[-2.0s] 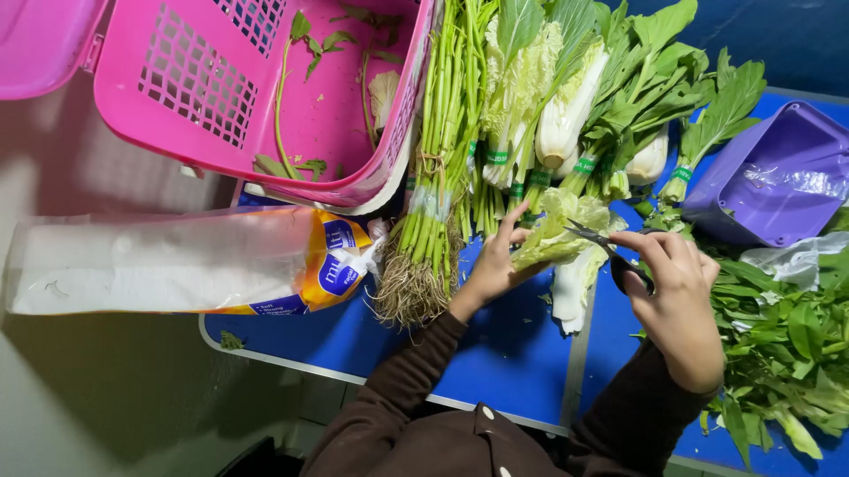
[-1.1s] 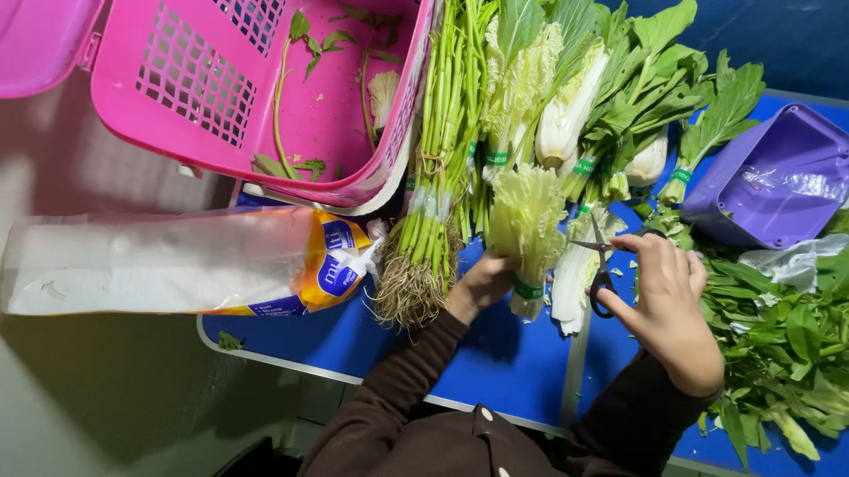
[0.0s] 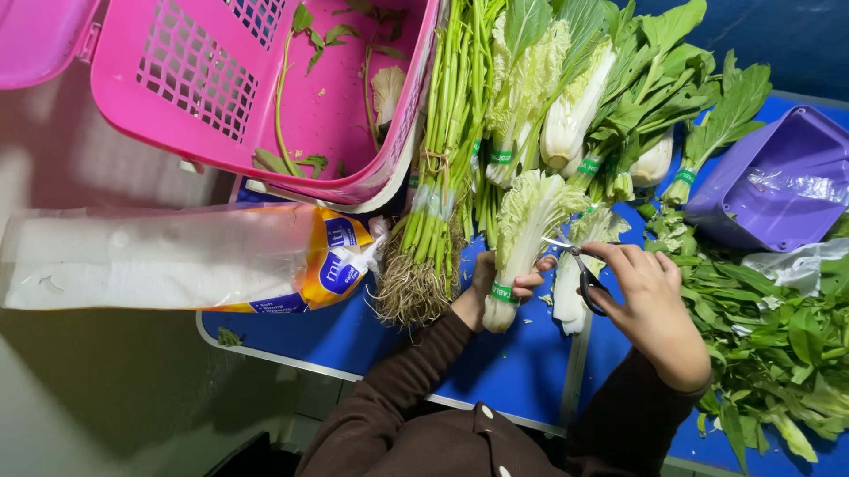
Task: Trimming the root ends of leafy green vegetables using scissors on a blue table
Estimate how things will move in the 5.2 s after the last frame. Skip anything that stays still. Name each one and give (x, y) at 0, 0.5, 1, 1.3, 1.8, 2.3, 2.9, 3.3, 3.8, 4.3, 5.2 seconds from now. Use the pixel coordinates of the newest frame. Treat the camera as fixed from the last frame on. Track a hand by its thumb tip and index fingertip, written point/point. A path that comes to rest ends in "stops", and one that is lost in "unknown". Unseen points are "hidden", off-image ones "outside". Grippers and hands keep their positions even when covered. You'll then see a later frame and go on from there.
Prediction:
black-handled scissors: (584, 265) (575, 267) (586, 255) (602, 250) (589, 245) (579, 250) (581, 252) (583, 250) (578, 249) (577, 248) (597, 240)
left hand: (501, 259)/(542, 263) (498, 259)/(546, 262) (498, 257)/(544, 259) (472, 254)/(523, 269) (478, 257)/(526, 271) (485, 256)/(542, 264) (483, 256)/(537, 265) (486, 253)/(537, 266) (394, 231)/(405, 259) (476, 259)/(542, 269) (490, 261)/(550, 256)
right hand: (589, 292)/(583, 254) (579, 293)/(571, 254) (591, 281)/(589, 241) (596, 275)/(612, 229) (570, 255)/(599, 220) (555, 264)/(576, 239) (556, 264)/(584, 241) (552, 260)/(576, 239) (547, 260)/(570, 239) (548, 258)/(574, 234) (564, 251)/(595, 224)

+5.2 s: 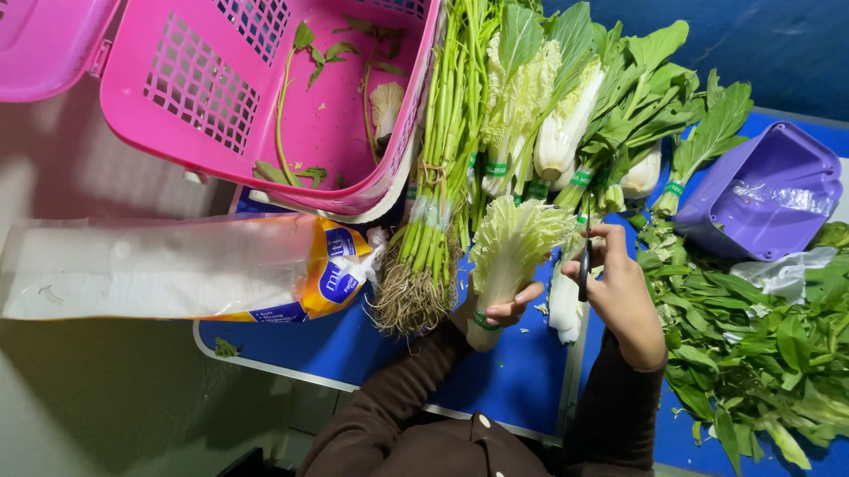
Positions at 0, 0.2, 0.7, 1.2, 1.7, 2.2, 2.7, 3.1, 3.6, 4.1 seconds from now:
black-handled scissors: (586, 252) (581, 257) (580, 263) (580, 258) (613, 231) (618, 219) (618, 213) (624, 204) (604, 199) (615, 207)
left hand: (484, 272)/(542, 267) (488, 267)/(540, 271) (503, 255)/(532, 276) (521, 256)/(521, 288) (471, 262)/(524, 293) (476, 272)/(545, 259) (479, 271)/(543, 259) (476, 270)/(543, 251) (477, 277)/(523, 286) (479, 280)/(523, 285)
right hand: (554, 263)/(585, 236) (551, 270)/(575, 243) (553, 272)/(567, 250) (554, 270)/(575, 243) (575, 249)/(633, 197) (599, 247)/(670, 190) (603, 231)/(685, 189) (615, 244)/(682, 195) (598, 234)/(662, 192) (598, 234)/(676, 182)

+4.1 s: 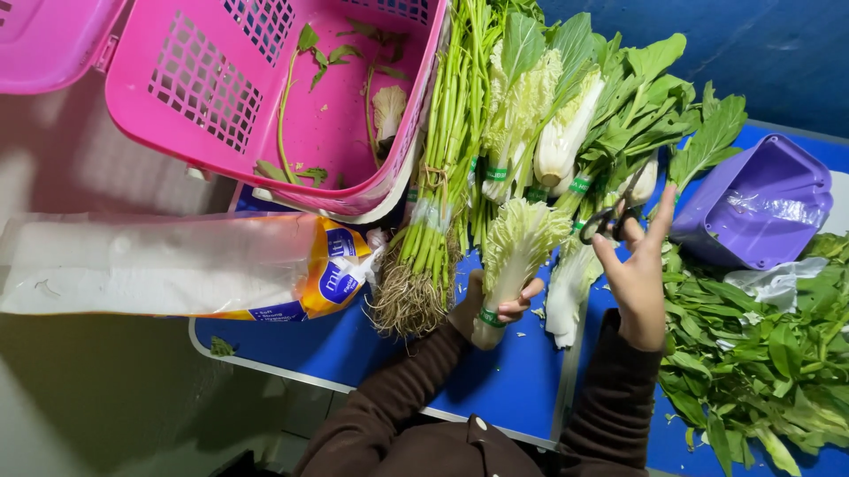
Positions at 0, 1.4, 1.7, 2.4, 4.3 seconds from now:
small napa cabbage with green band: (511, 269) (523, 262) (532, 269) (566, 324) (512, 331)
black-handled scissors: (616, 208) (553, 318) stops
left hand: (481, 278)/(524, 284) (525, 257)/(543, 257) (515, 255)/(539, 258) (542, 303)/(580, 335) (522, 291)/(527, 290)
right hand: (599, 235)/(677, 185) (547, 325)/(553, 305) (551, 333)/(557, 321) (547, 336)/(594, 324) unknown

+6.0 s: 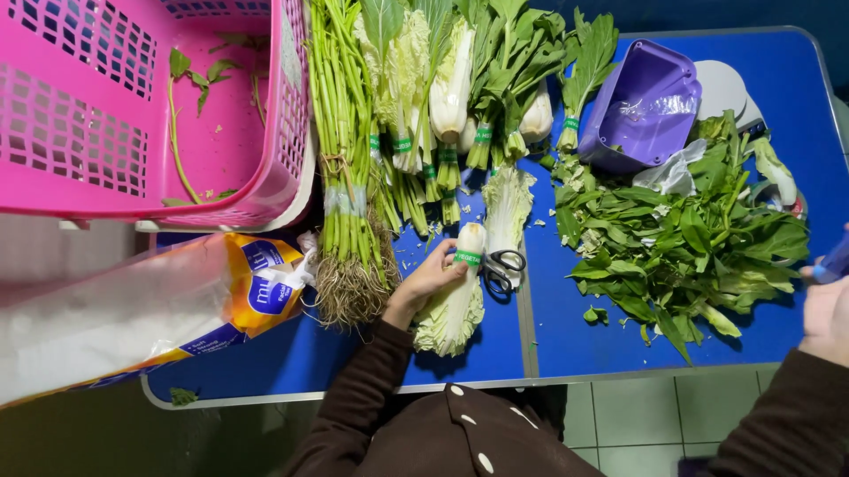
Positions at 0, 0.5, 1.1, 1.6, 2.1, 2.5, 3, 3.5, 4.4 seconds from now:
small napa cabbage with green band: (458, 288) (524, 237) (518, 231) (511, 228) stops
blue utility knife: (833, 262) (655, 269) (567, 236) (565, 237) (614, 253) (662, 224) (722, 198) (809, 201) (746, 217)
left hand: (470, 261)/(467, 247) (558, 236)/(554, 197) (553, 221)/(551, 198) (545, 218)/(541, 193) (537, 217)/(535, 191) (531, 217)/(528, 195) stops
right hand: outside (629, 276)/(642, 257) (568, 267)/(576, 237) (563, 261)/(572, 232) (623, 262)/(611, 242) (650, 241)/(671, 213) (741, 220)/(737, 192) (842, 224)/(838, 192) (763, 222)/(760, 204)

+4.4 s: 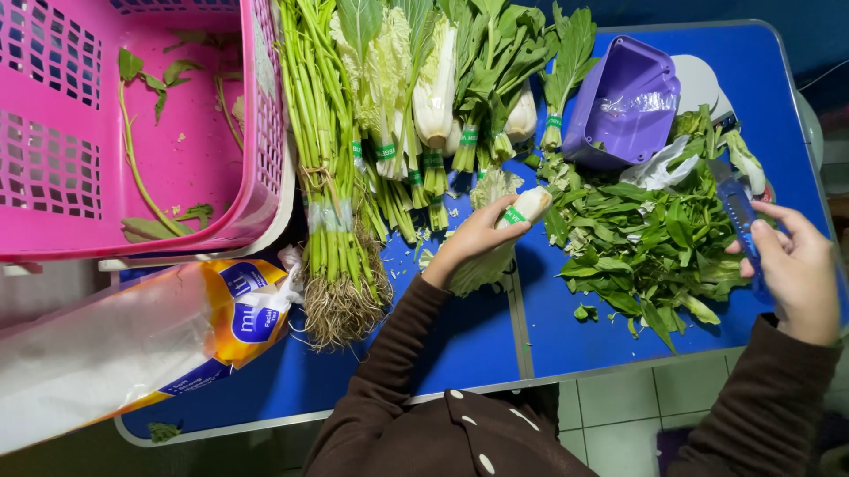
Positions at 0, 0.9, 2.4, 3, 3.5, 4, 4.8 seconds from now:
small napa cabbage with green band: (500, 235) (503, 235) (504, 232) (505, 224) (494, 211) (495, 210) (503, 211)
blue utility knife: (738, 219) (549, 240) (686, 233) (666, 244) (589, 256) (582, 261) (613, 244)
left hand: (527, 225)/(523, 199) (538, 224)/(533, 197) (530, 224)/(537, 197) (537, 233)/(531, 197) (524, 211)/(522, 201) (524, 208)/(527, 201) (536, 215)/(538, 206)
right hand: (755, 224)/(751, 205) (554, 265)/(554, 237) (678, 257)/(698, 235) (670, 260)/(695, 237) (590, 280)/(603, 264) (584, 285)/(595, 271) (616, 263)/(622, 253)

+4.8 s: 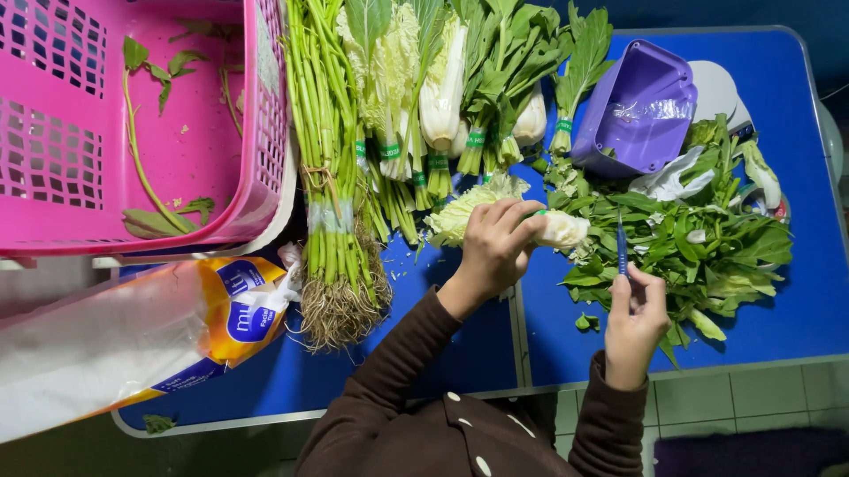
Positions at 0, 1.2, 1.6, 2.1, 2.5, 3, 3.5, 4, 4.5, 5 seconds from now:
small napa cabbage with green band: (509, 221) (496, 221) (495, 221) (498, 223) (493, 221) (490, 223) (496, 226) (495, 222) (495, 224) (513, 240)
blue utility knife: (622, 258) (581, 279) (582, 280) (613, 276) (584, 289) (585, 285) (622, 263) (627, 238) (642, 259) (621, 260)
left hand: (544, 227)/(546, 218) (535, 220)/(530, 221) (518, 222)/(527, 231) (516, 224)/(529, 228) (505, 234)/(522, 220) (506, 227)/(523, 225) (507, 235)/(530, 226) (530, 235)/(523, 219) (531, 237)/(521, 216) (537, 252)/(524, 229)
right hand: (624, 278)/(631, 268) (581, 306)/(593, 293) (585, 306)/(595, 292) (618, 302)/(628, 288) (592, 315)/(600, 299) (591, 313)/(600, 297) (621, 282)/(632, 275) (632, 255)/(621, 254) (653, 266)/(668, 250) (566, 261)/(587, 239)

